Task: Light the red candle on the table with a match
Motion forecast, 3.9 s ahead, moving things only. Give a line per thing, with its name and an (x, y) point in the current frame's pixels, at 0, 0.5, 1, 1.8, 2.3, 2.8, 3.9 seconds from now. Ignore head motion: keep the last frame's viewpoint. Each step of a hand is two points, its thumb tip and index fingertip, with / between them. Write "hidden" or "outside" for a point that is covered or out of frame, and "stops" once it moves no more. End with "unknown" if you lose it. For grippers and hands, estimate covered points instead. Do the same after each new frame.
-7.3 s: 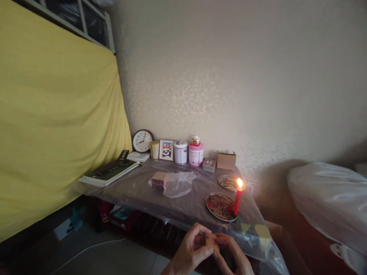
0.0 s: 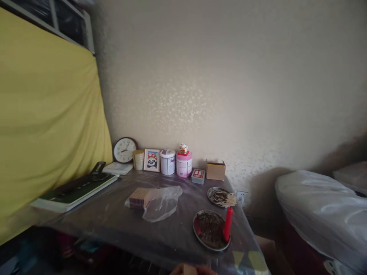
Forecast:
small brown matchbox: hidden outside outside (195, 274) outside outside outside

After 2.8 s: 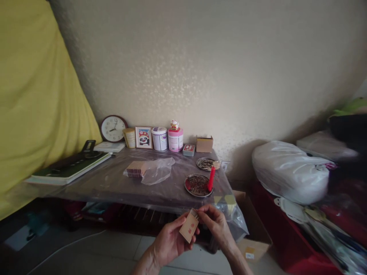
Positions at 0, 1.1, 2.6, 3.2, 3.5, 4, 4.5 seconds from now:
small brown matchbox: (189, 226) (186, 233) (185, 233) (185, 232) (185, 231) (186, 229) (188, 230)
left hand: (185, 216)/(195, 215) (190, 222)/(195, 225) (189, 223)/(193, 229) (189, 222)/(192, 228) (189, 220)/(193, 223) (188, 220)/(194, 215) (190, 219)/(194, 213)
right hand: (198, 211)/(199, 215) (195, 223)/(194, 230) (195, 224)/(194, 232) (196, 223)/(195, 230) (197, 222)/(196, 228) (198, 219)/(195, 223) (198, 221)/(193, 225)

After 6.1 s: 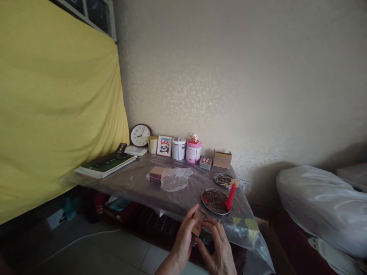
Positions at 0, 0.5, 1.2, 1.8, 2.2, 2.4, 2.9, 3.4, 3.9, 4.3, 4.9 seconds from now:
small brown matchbox: (198, 222) (199, 223) (208, 226) (210, 228) (210, 229) (210, 229) (211, 230) (210, 231) (209, 231) (209, 232) (206, 224)
left hand: (197, 217)/(198, 206) (196, 216)/(199, 210) (204, 226)/(206, 217) (209, 233)/(209, 221) (210, 235)/(209, 222) (210, 236)/(208, 221) (211, 236)/(211, 224) (211, 238)/(210, 223) (210, 238)/(210, 223) (210, 239)/(210, 224) (204, 227)/(206, 221)
right hand: (199, 239)/(200, 225) (203, 235)/(203, 223) (213, 234)/(211, 224) (215, 235)/(213, 227) (214, 235)/(213, 227) (215, 236)/(214, 227) (216, 236)/(214, 227) (214, 237)/(214, 227) (214, 238)/(213, 227) (213, 238)/(212, 228) (224, 227)/(224, 223)

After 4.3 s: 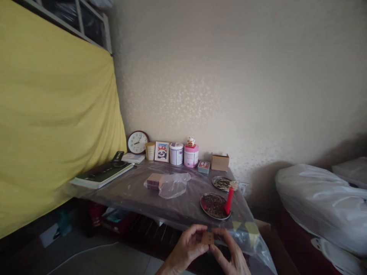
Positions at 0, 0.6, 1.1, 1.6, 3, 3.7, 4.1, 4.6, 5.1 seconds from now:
small brown matchbox: (208, 238) (204, 230) (205, 232) (206, 229) (204, 230) (206, 229) (205, 229) (205, 228) (208, 227)
left hand: (208, 246)/(209, 230) (202, 234)/(205, 228) (204, 236)/(207, 228) (205, 235)/(207, 227) (204, 233)/(206, 228) (205, 231)/(206, 229) (203, 230)/(205, 229) (201, 230)/(204, 228) (203, 227)/(207, 225)
right hand: (212, 245)/(211, 234) (223, 232)/(222, 228) (217, 236)/(215, 231) (220, 236)/(216, 230) (217, 237)/(215, 232) (217, 237)/(214, 231) (217, 237)/(214, 232) (216, 238)/(213, 232) (219, 234)/(217, 228)

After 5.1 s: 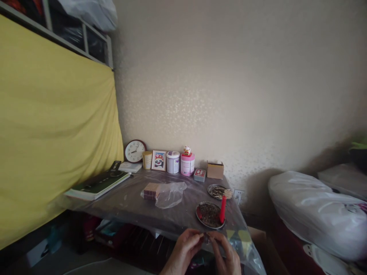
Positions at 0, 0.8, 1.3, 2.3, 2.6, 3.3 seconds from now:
small brown matchbox: (202, 237) (206, 244) (204, 242) (201, 242) (194, 240) (189, 227)
wooden matchstick: (208, 237) (215, 239) (221, 234) (220, 235) (221, 237) (228, 233)
left hand: (198, 237)/(200, 234) (199, 242)/(203, 240) (199, 243)/(203, 241) (197, 243)/(200, 241) (190, 241)/(193, 238) (185, 226)/(189, 224)
right hand: (212, 243)/(210, 237) (224, 249)/(219, 244) (228, 240)/(225, 236) (227, 241)/(223, 238) (230, 243)/(226, 241) (233, 241)/(230, 243)

